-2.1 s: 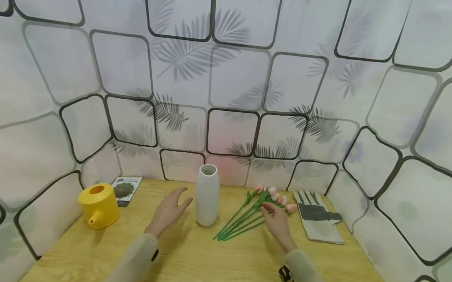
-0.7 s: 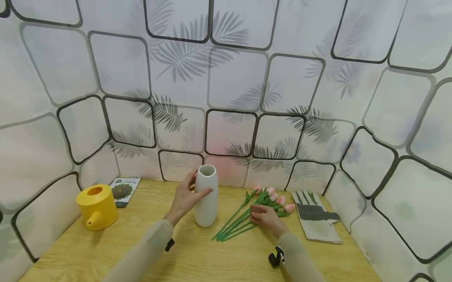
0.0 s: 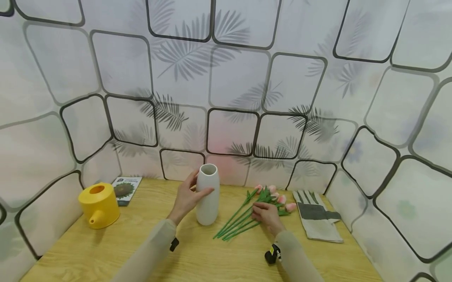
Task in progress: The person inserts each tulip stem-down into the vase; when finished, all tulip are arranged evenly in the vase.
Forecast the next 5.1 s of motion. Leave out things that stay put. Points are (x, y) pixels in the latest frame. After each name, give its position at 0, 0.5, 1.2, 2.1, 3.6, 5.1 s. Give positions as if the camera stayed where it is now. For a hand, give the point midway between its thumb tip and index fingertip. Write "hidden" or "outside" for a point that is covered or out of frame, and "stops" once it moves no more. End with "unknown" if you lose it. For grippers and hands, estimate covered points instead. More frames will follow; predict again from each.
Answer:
pale pink tulip: (254, 208) (262, 201) (268, 184) (271, 165) (245, 143) (211, 150)
right hand: (253, 205) (264, 199) (270, 183) (273, 164) (240, 147) (212, 161)

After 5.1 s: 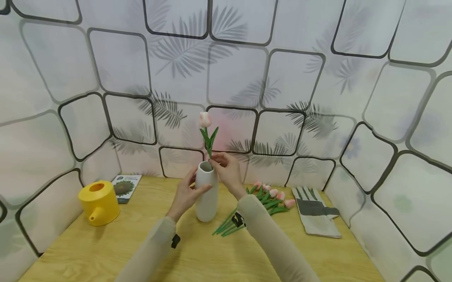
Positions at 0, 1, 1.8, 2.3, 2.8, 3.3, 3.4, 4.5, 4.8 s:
pale pink tulip: (209, 147) (202, 160) stops
pink tulip: (267, 215) (267, 215) (267, 215) (267, 215) (267, 215) (262, 221) (262, 221) (266, 198) (268, 192)
right hand: (210, 158) (218, 164) (244, 190) (260, 209) (264, 217) (263, 218) (263, 217) (271, 194) (274, 188)

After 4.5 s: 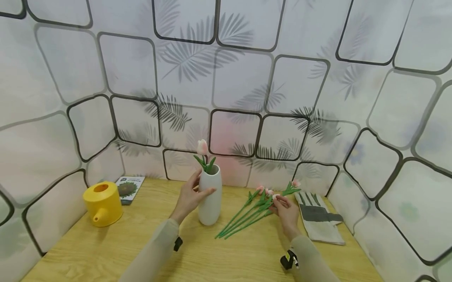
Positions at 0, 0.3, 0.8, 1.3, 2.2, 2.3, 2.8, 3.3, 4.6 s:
pink tulip: (273, 201) (274, 195) (272, 183) (275, 167) (268, 145) (264, 144) (252, 136) (232, 139) (210, 154)
right hand: (274, 198) (277, 192) (273, 180) (273, 165) (265, 144) (262, 142) (246, 137) (227, 145) (214, 160)

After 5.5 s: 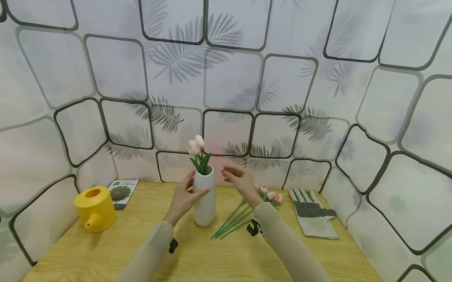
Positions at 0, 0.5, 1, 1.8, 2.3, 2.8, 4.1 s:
pink tulip: (251, 219) (251, 219) (251, 219) (251, 219) (252, 215) (255, 212) (264, 188)
right hand: (224, 170) (238, 183) (249, 192) (259, 213) (259, 215) (263, 209) (271, 184)

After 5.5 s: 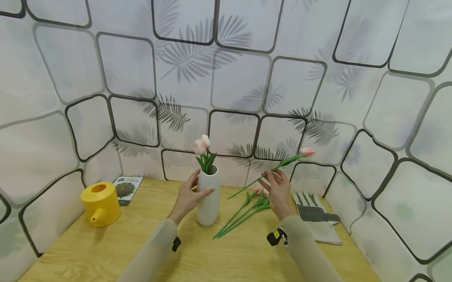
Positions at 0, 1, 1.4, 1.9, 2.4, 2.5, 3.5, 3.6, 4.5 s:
pink tulip: (271, 172) (269, 150) (261, 143) (247, 134) (231, 147) (229, 150) (208, 161) stops
right hand: (269, 169) (266, 148) (257, 143) (237, 141) (222, 156) (221, 158) (212, 164) (211, 164) (218, 167)

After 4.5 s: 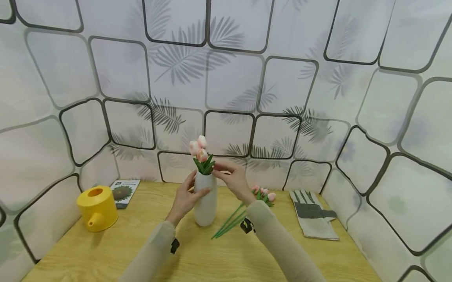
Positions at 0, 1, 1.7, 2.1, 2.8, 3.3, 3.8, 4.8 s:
pale pink tulip: (266, 201) (266, 201) (266, 201) (266, 201) (247, 211) (253, 206) (256, 198) (257, 175)
right hand: (213, 167) (241, 191) (254, 208) (254, 211) (253, 212) (261, 203) (266, 196) (270, 171)

